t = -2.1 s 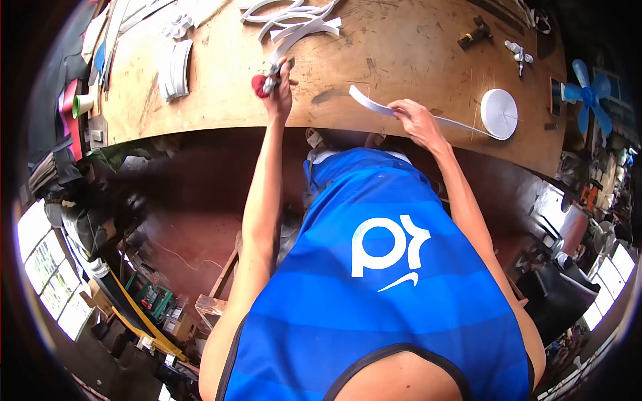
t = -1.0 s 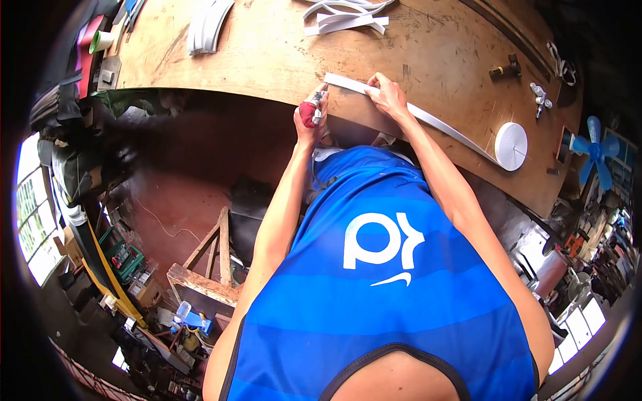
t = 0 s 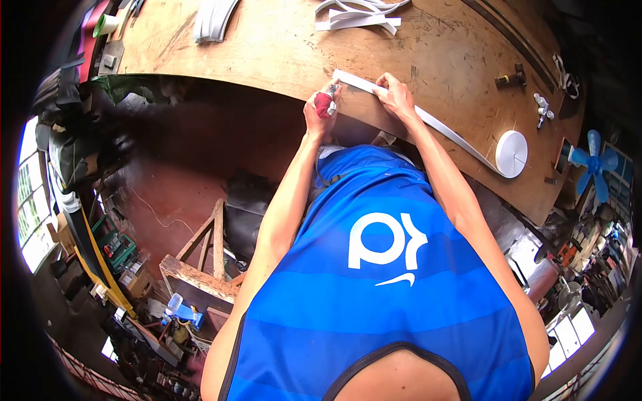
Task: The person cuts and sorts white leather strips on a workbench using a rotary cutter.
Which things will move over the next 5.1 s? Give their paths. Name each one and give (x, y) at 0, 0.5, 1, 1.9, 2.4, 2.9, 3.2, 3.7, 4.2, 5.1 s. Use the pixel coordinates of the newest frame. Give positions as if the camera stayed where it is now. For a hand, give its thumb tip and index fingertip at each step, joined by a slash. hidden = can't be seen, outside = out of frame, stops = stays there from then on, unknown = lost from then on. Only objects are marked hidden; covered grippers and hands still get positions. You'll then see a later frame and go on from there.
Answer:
red-handled cutter: (326, 101) (326, 101) (327, 102) (324, 103) (324, 105) (385, 122) stops
long white strip on a roll: (416, 109) (417, 110) (421, 112) (424, 111) (423, 110) (444, 124) stops
left hand: (341, 91)/(337, 84) (340, 92)/(338, 84) (339, 90)/(337, 82) (338, 91)/(336, 84) (344, 93)/(342, 83) (402, 109)/(403, 99) (401, 114)/(403, 103) (404, 112)/(406, 101) (403, 113)/(406, 100) (399, 119)/(401, 108)
right hand: (375, 88)/(380, 86) (375, 89)/(381, 87) (381, 92)/(387, 91) (409, 104)/(417, 109) (406, 104)/(416, 108) stops

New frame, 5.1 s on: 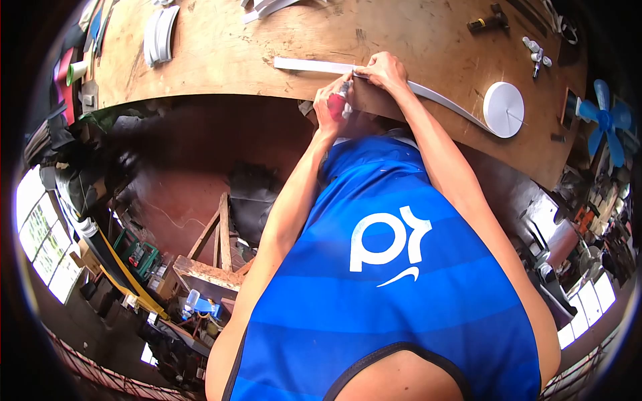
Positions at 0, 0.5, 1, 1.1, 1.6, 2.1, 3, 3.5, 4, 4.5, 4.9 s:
red-handled cutter: (339, 101) (308, 75) (271, 72) (264, 86) (245, 102) (264, 92) (268, 90) (268, 92) (267, 93) (275, 99) (332, 99)
long white strip on a roll: (411, 86) (429, 98) (410, 102) (402, 99) (366, 74) (366, 76) (363, 71) (370, 72) (373, 73) (381, 75) (412, 86)
short white leather strip: (313, 65) (318, 66) (290, 9) stops
left hand: (351, 91)/(350, 78) (329, 80)/(321, 79) (291, 57)/(291, 53) (283, 68)/(285, 65) (255, 82)/(256, 74) (273, 77)/(270, 68) (274, 77)/(273, 70) (275, 77)/(273, 71) (277, 77)/(275, 70) (286, 75)/(286, 67) (349, 81)/(347, 69)
right hand: (356, 72)/(369, 75) (359, 75)/(373, 76) (394, 94)/(392, 89) (381, 93)/(379, 87) (305, 66)/(308, 58) (307, 64)/(311, 59) (358, 73)/(370, 75) stops

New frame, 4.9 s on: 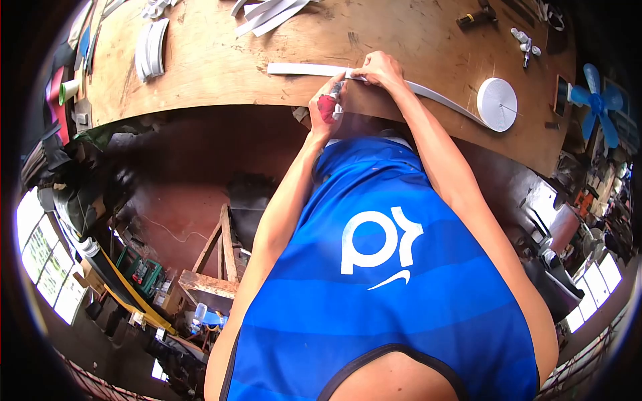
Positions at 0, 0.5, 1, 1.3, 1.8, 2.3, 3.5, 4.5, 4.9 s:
red-handled cutter: (329, 104) (337, 104) (340, 102) (337, 107) (333, 107) (256, 57) (257, 98) stops
long white strip on a roll: (406, 86) (407, 84) (408, 87) (408, 86) (407, 86) (410, 108) (351, 76) (357, 74) (366, 76)
short white leather strip: hidden hidden hidden hidden (309, 69) (277, 20) (293, 19) stops
left hand: (345, 85)/(342, 73) (349, 86)/(347, 73) (351, 86)/(348, 73) (350, 90)/(348, 78) (348, 94)/(345, 81) (276, 36)/(274, 28) (268, 84)/(267, 76) stops
right hand: (353, 74)/(365, 75) (351, 73)/(367, 76) (349, 75)/(366, 74) (349, 74)/(365, 75) (351, 75)/(364, 76) (368, 88)/(369, 80) (281, 71)/(286, 63) (350, 76)/(362, 79) (352, 75)/(366, 77)

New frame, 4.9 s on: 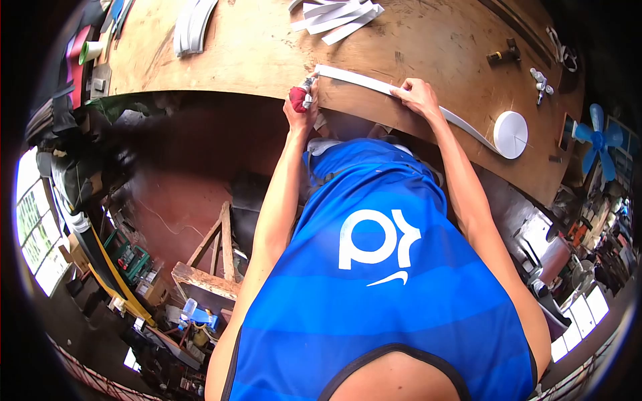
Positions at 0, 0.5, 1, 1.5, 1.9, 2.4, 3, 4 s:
red-handled cutter: (301, 95) (300, 97) (303, 102) (372, 115) (376, 115) (380, 115) (378, 114) (320, 64)
long white strip on a roll: (405, 94) (408, 95) (414, 98) (439, 109) (438, 108) (438, 109) (439, 110) (440, 132)
left hand: (316, 83)/(313, 77) (316, 83)/(313, 78) (321, 83)/(319, 77) (389, 100)/(387, 88) (390, 101)/(389, 90) (391, 104)/(393, 89) (390, 104)/(390, 91) (341, 48)/(338, 40)
right hand: (394, 91)/(403, 95) (397, 91)/(408, 97) (395, 89)/(406, 99) (391, 90)/(405, 99) (389, 90)/(405, 98) (389, 89)/(406, 99) (390, 90)/(405, 100) (414, 109)/(409, 98)

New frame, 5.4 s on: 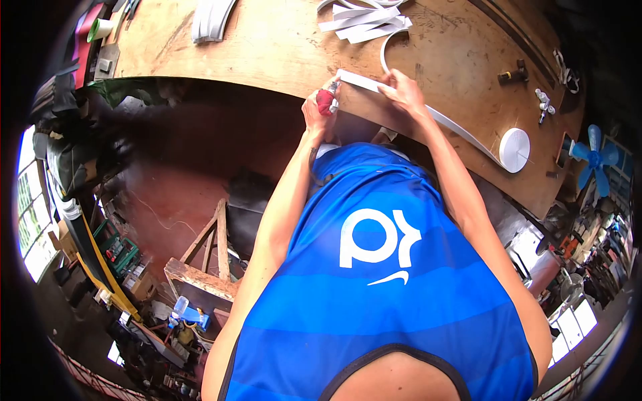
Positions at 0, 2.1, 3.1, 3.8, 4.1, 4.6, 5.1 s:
red-handled cutter: (327, 98) (330, 99) (391, 121) (395, 124) (397, 124) (396, 120) (396, 127)
long white strip on a roll: (426, 108) hidden (450, 123) stops
left hand: (340, 88)/(336, 81) (342, 86)/(337, 77) (406, 110)/(407, 100) (408, 113)/(409, 100) (409, 110)/(411, 100) (407, 110)/(409, 97) (409, 112)/(409, 103)

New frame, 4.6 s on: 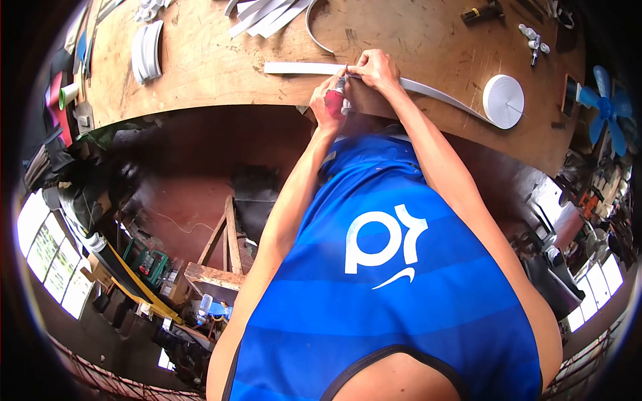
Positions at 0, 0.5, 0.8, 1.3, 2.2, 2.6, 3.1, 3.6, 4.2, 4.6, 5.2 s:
red-handled cutter: (336, 99) (334, 109) (326, 108) (257, 73) (249, 107) (259, 101) stops
long white strip on a roll: (404, 82) (405, 83) (409, 84) (407, 106) (361, 79) (362, 79) (363, 78) (364, 78) (374, 79) (356, 73) (362, 74)
short white leather strip: hidden hidden (303, 68) (276, 25) stops
left hand: (347, 85)/(344, 70) (345, 88)/(344, 78) (340, 92)/(338, 82) (272, 50)/(273, 44) (258, 91)/(256, 84) (265, 87)/(261, 78) stops
right hand: (348, 70)/(361, 70) (348, 71)/(360, 69) (348, 70)/(363, 70) (377, 91)/(385, 78) (297, 71)/(303, 65) (298, 69)/(306, 63) unknown

